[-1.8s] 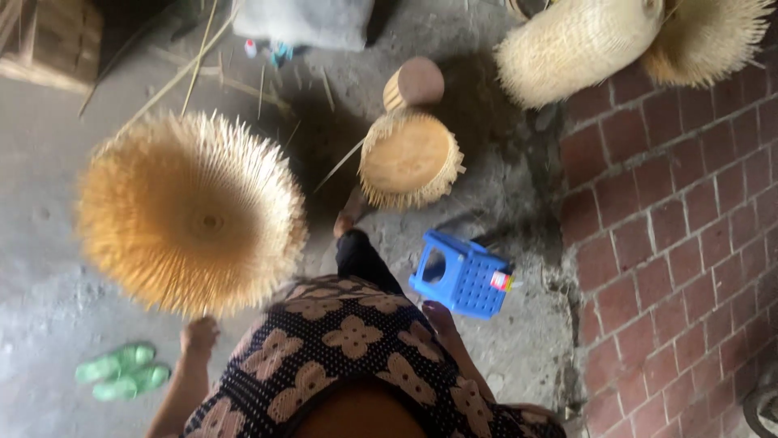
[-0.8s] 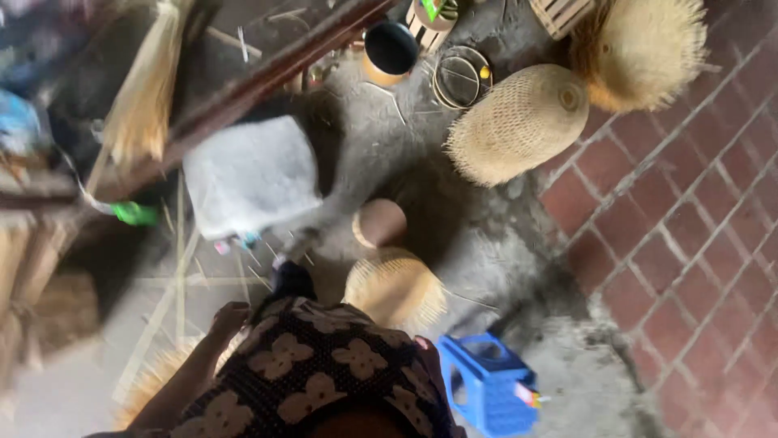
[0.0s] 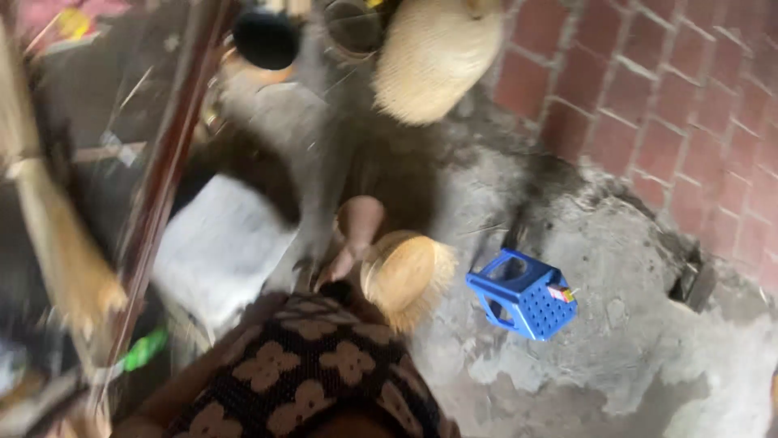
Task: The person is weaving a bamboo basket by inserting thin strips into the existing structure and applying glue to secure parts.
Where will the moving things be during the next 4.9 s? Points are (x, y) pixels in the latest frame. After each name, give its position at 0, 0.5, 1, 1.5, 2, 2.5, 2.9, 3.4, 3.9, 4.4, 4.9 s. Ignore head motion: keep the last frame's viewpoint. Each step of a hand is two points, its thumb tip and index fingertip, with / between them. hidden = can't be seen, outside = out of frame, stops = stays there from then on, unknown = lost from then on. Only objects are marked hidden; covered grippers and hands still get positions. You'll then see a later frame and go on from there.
partly woven bamboo basket on a wooden mold: (407, 279) (407, 279) (407, 279) (407, 279) (409, 268) (452, 255) (420, 202) (394, 200) (396, 197) (394, 196) (404, 199)
left hand: (291, 308)/(291, 305) (335, 195)/(331, 190) (387, 125)/(384, 122) (466, 156)/(458, 155) (474, 192)/(463, 210) (451, 133)/(447, 150) (428, 91)/(428, 103) (417, 70)/(417, 76) (408, 63)/(416, 70) (392, 62)/(401, 61) (364, 106)/(371, 96)
right hand: (356, 300)/(361, 288) (357, 232)/(365, 215) unknown

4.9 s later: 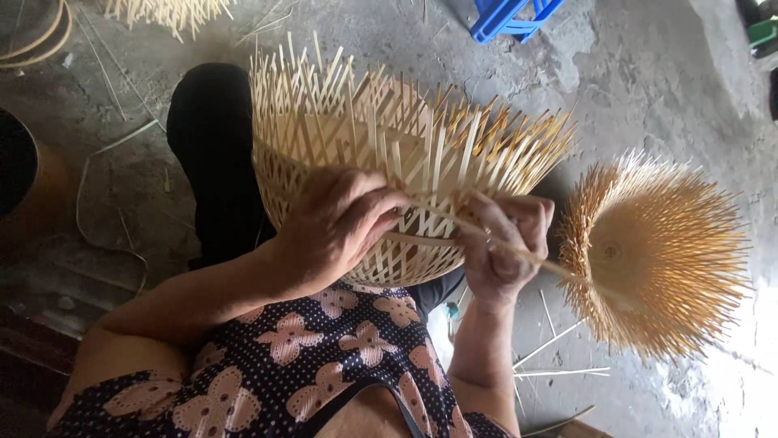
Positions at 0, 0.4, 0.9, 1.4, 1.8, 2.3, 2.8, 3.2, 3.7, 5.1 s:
partly woven bamboo basket on a wooden mold: (395, 170) (381, 179) (375, 180) (366, 178) (372, 176) (376, 180) (370, 191) stops
left hand: (400, 221)/(403, 198) (398, 218)/(402, 205) (403, 221)/(393, 207) (396, 213)/(398, 199) (416, 199)/(396, 189) (353, 162)/(350, 158) (334, 142)/(324, 142) (321, 126)/(315, 128) (330, 146)/(330, 140) (358, 175)/(344, 166)
right hand: (466, 211)/(482, 194) (422, 213)/(437, 168) (418, 218)/(431, 205) (420, 228)/(443, 220) (439, 208)/(449, 197) (447, 209)/(457, 203) (459, 206)/(467, 202) (466, 207)/(474, 205) stops

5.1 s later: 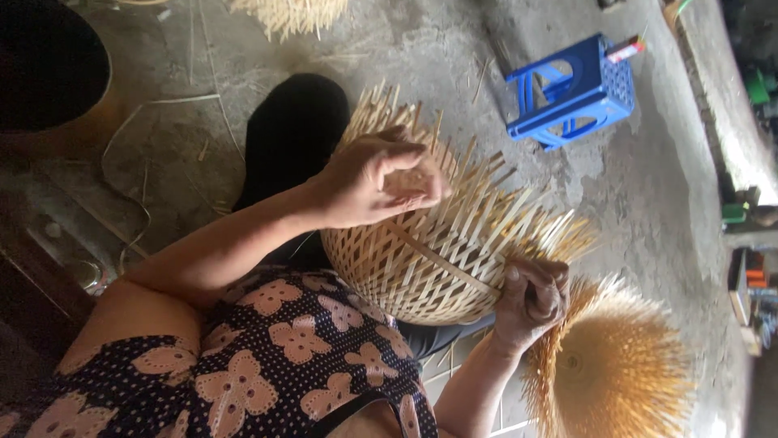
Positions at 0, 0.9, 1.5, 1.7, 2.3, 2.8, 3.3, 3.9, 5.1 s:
left hand: (434, 201)/(429, 189) (446, 200)/(473, 133) (454, 196)/(451, 184) (459, 199)/(471, 166) (469, 200)/(476, 173) (467, 204)/(477, 187) (472, 212)/(472, 206) (485, 225)/(497, 199) (472, 256)/(479, 239)
right hand: (507, 263)/(514, 263) (504, 264)/(512, 265) (503, 259)/(513, 259) (503, 258)/(512, 259) (497, 255)/(508, 256) (495, 254)/(506, 254) (493, 250)/(504, 252) (485, 248)/(499, 250) (505, 251)/(537, 234)

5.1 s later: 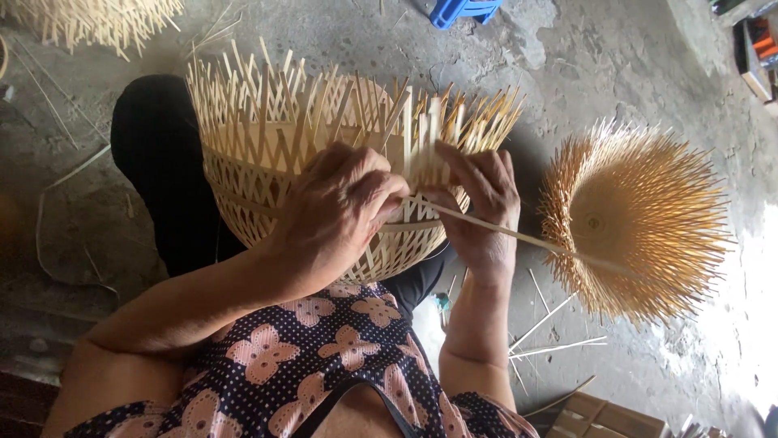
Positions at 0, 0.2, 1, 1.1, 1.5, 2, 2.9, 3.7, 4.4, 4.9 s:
left hand: (399, 207)/(392, 189) (399, 209)/(394, 188) (409, 214)/(394, 195) (409, 214)/(394, 195) (394, 203)/(396, 185) (409, 182)/(397, 178) (154, 110)/(146, 82) (357, 158)/(347, 136) (358, 184)/(344, 177) (382, 193)/(364, 187)
right hand: (429, 187)/(450, 155) (419, 190)/(436, 163) (413, 192)/(425, 184) (423, 193)/(435, 183) (410, 210)/(426, 197) (442, 191)/(449, 187) (411, 210)/(422, 214) (415, 199)/(427, 195) (409, 201)/(420, 199) (405, 199)/(417, 198)

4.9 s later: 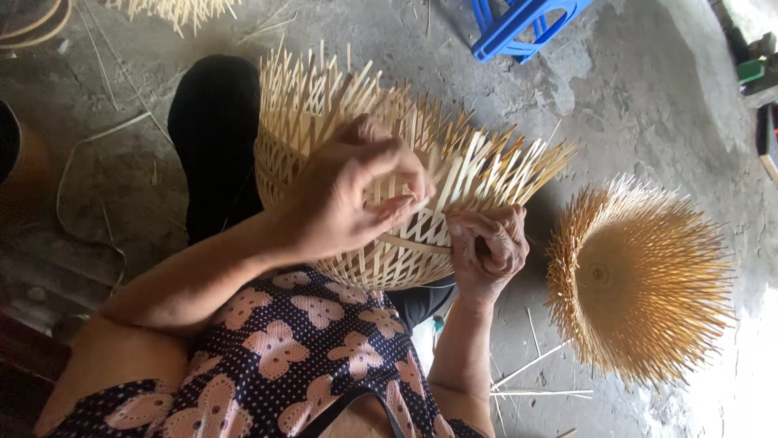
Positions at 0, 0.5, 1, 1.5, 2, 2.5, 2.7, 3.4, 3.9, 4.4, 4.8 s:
left hand: (427, 205)/(414, 196) (434, 208)/(434, 186) (432, 223)/(449, 199) (430, 223)/(437, 210) (441, 241)/(436, 222) (445, 243)/(436, 220) (441, 230)/(436, 211) (424, 214)/(440, 198) (427, 189)/(417, 172) (450, 194)/(435, 190) (457, 188)/(466, 162)
right hand: (442, 215)/(455, 216) (433, 214)/(449, 210) (494, 240)/(502, 235) (450, 217)/(473, 200) (448, 210)/(459, 195) (446, 215)/(460, 198) (459, 233)/(473, 227) (471, 220)/(486, 220) (474, 219)/(487, 222) (471, 217)/(485, 220) (468, 217)/(483, 218)

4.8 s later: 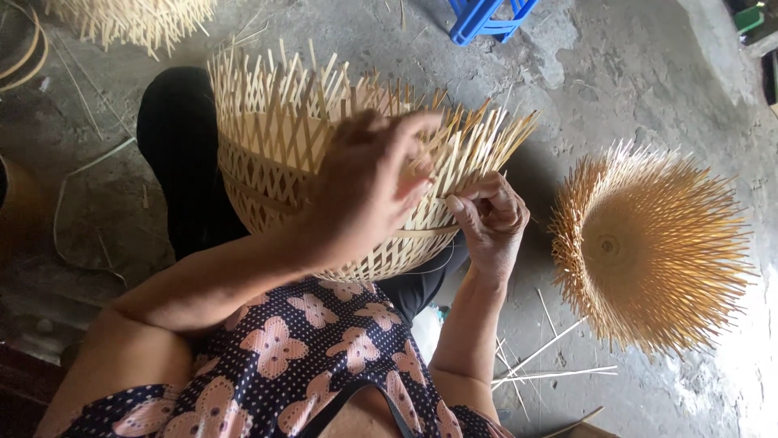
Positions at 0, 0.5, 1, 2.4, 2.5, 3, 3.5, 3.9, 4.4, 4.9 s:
left hand: (428, 172)/(429, 143) (437, 182)/(439, 154) (440, 178)/(444, 161) (217, 126)/(221, 118) (286, 160)/(285, 155) (385, 217)/(382, 195) (389, 209)/(380, 195) (397, 214)/(391, 200) (400, 220)/(393, 204) (396, 215)/(391, 194)
right hand: (447, 201)/(463, 200) (443, 201)/(460, 205) (444, 200)/(459, 201) (481, 217)/(504, 192) (480, 209)/(499, 194) (411, 189)/(430, 156) (406, 193)/(428, 182) (406, 199)/(435, 183) (399, 197)/(423, 183) (411, 216)/(430, 213)

